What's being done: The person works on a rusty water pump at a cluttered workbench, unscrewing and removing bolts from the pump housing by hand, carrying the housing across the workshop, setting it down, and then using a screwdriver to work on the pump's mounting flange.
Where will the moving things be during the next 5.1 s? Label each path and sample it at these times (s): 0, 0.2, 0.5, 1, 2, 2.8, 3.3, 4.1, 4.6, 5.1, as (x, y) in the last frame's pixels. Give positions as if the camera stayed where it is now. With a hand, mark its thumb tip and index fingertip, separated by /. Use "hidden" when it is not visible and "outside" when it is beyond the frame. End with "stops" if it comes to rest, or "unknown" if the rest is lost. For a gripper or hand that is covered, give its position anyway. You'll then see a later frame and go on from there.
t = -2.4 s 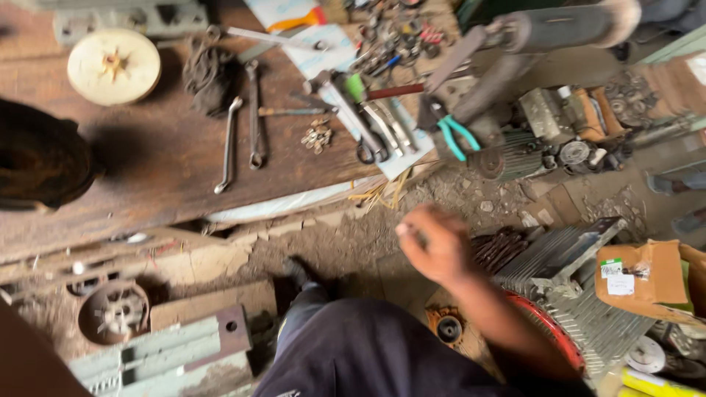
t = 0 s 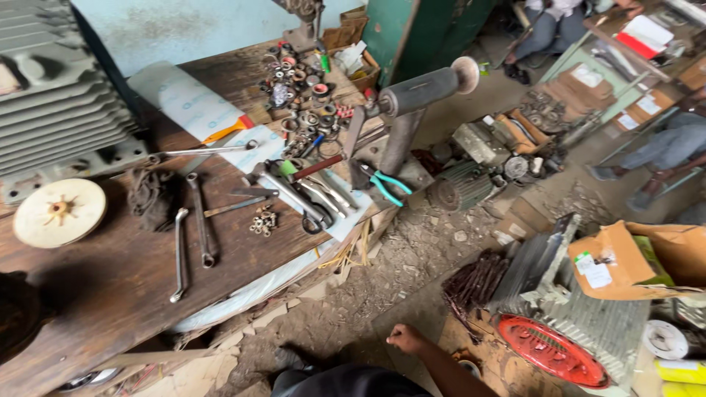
rusty pump housing with blue pipe: hidden hidden hidden outside (77, 328) (112, 288) (112, 284) (103, 290) stops
handful of metal bolts and nuts: (264, 221) (264, 221) (264, 221) (264, 221) (262, 223) (273, 216) (275, 213) (196, 243) (158, 282) (158, 282)
right hand: (365, 333)/(375, 335) (376, 343)/(388, 345) (381, 350)/(391, 352) (341, 327)/(348, 321) (268, 232)/(263, 218) (284, 213)/(278, 204) (283, 216)/(279, 210) (212, 250)/(209, 243) (209, 250)/(198, 245) (263, 241)/(248, 220)

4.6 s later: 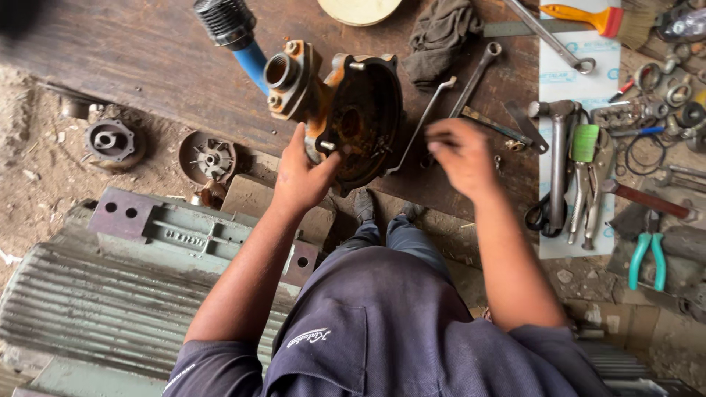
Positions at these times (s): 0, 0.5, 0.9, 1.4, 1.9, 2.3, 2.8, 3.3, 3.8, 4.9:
small bunch of steel nuts: (491, 166) (491, 166) (485, 167) (377, 154) (376, 155) (376, 155) (376, 155) (376, 155) hidden hidden
small bunch of metal washers: hidden hidden hidden (490, 175) (490, 175) (480, 174) (481, 171) (489, 167) (393, 166) hidden
right hand: (435, 146)/(432, 133) (482, 186)/(494, 154) (484, 175)/(482, 164) (391, 166)/(383, 148) (492, 196)/(504, 165) (480, 180)/(475, 157) (478, 178)/(483, 165) (491, 171)/(492, 162) (403, 166)/(399, 159) (403, 146)/(389, 125)

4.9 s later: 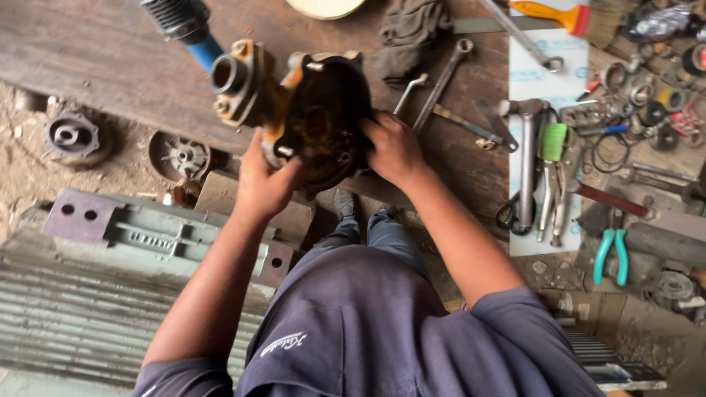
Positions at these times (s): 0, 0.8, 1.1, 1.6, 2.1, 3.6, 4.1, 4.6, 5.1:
rusty pump housing with blue pipe: (314, 121) (316, 118) (317, 118) (317, 120) (319, 120) outside outside outside outside
small rusty bolts and nuts: (485, 143) (483, 146) (480, 148) (389, 135) hidden hidden hidden hidden hidden
left hand: (305, 154)/(290, 127) (306, 147)/(290, 122) (306, 147)/(290, 122) (304, 147)/(286, 116) (304, 151)/(284, 122) outside outside outside outside
right hand: (375, 145)/(360, 124) (481, 157)/(486, 140) (479, 155)/(480, 143) (393, 139)/(391, 129) (385, 121)/(388, 85) outside/(347, 395) outside outside outside

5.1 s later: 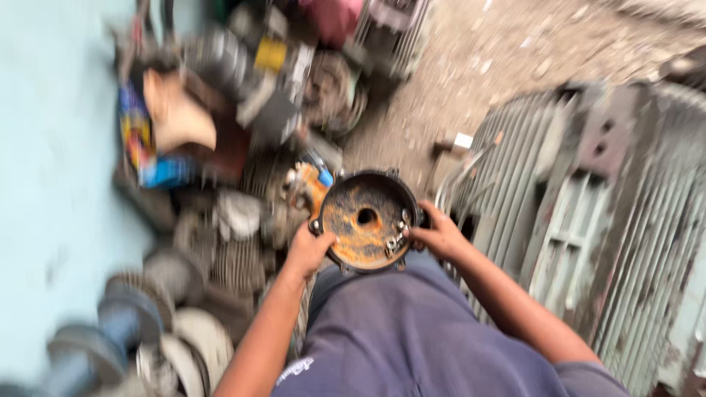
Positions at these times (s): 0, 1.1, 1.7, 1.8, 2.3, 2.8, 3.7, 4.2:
rusty pump housing with blue pipe: (365, 218) outside outside outside (669, 107) (637, 143) (615, 140) (610, 142)
left hand: (334, 235)/(335, 223) outside outside outside (681, 93)/(691, 97) (645, 134)/(651, 131) (631, 117)/(633, 122) (631, 134)/(639, 142)
right hand: (405, 230)/(413, 201) (584, 12)/(598, 18) outside/(705, 69) outside/(695, 83) (650, 105)/(630, 116) (617, 136)/(607, 155) (603, 130)/(592, 149) (594, 133)/(585, 150)

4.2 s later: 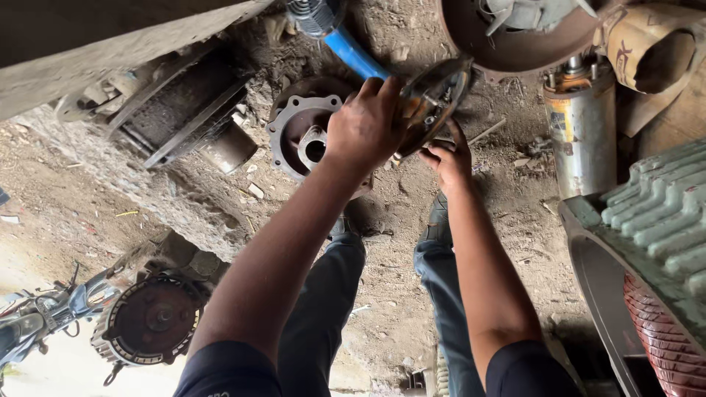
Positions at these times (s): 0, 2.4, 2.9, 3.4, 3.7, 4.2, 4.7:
rusty pump housing with blue pipe: (428, 107) (395, 127) (395, 127) (407, 124) (412, 122) (423, 114) (394, 69)
round orange pump flange with eyebolt: hidden hidden hidden (402, 12) (460, 95) (485, 195) (480, 191)
left hand: (408, 121)/(399, 77) (368, 233)/(336, 179) (354, 97)/(326, 48) (395, 164)/(346, 106) (410, 119)/(383, 89) (411, 109)/(382, 87) (368, 67)/(341, 63)

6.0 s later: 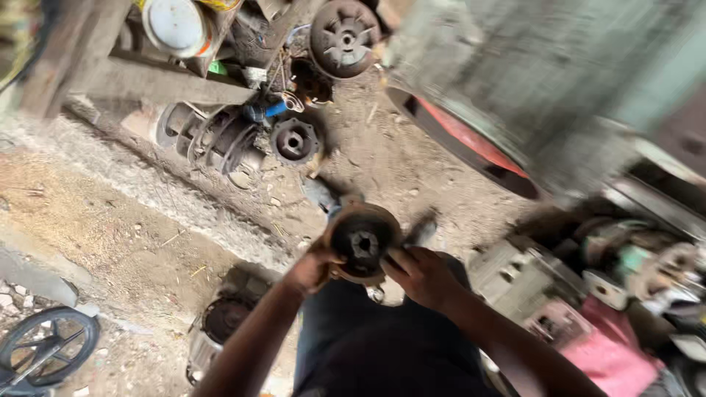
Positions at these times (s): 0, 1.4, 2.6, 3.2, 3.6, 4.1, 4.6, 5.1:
round orange pump flange with eyebolt: (363, 241) outside outside outside outside outside outside outside
left hand: (341, 254)/(354, 229) outside outside outside outside outside outside unknown
right hand: (397, 274)/(385, 260) outside outside outside outside outside outside outside

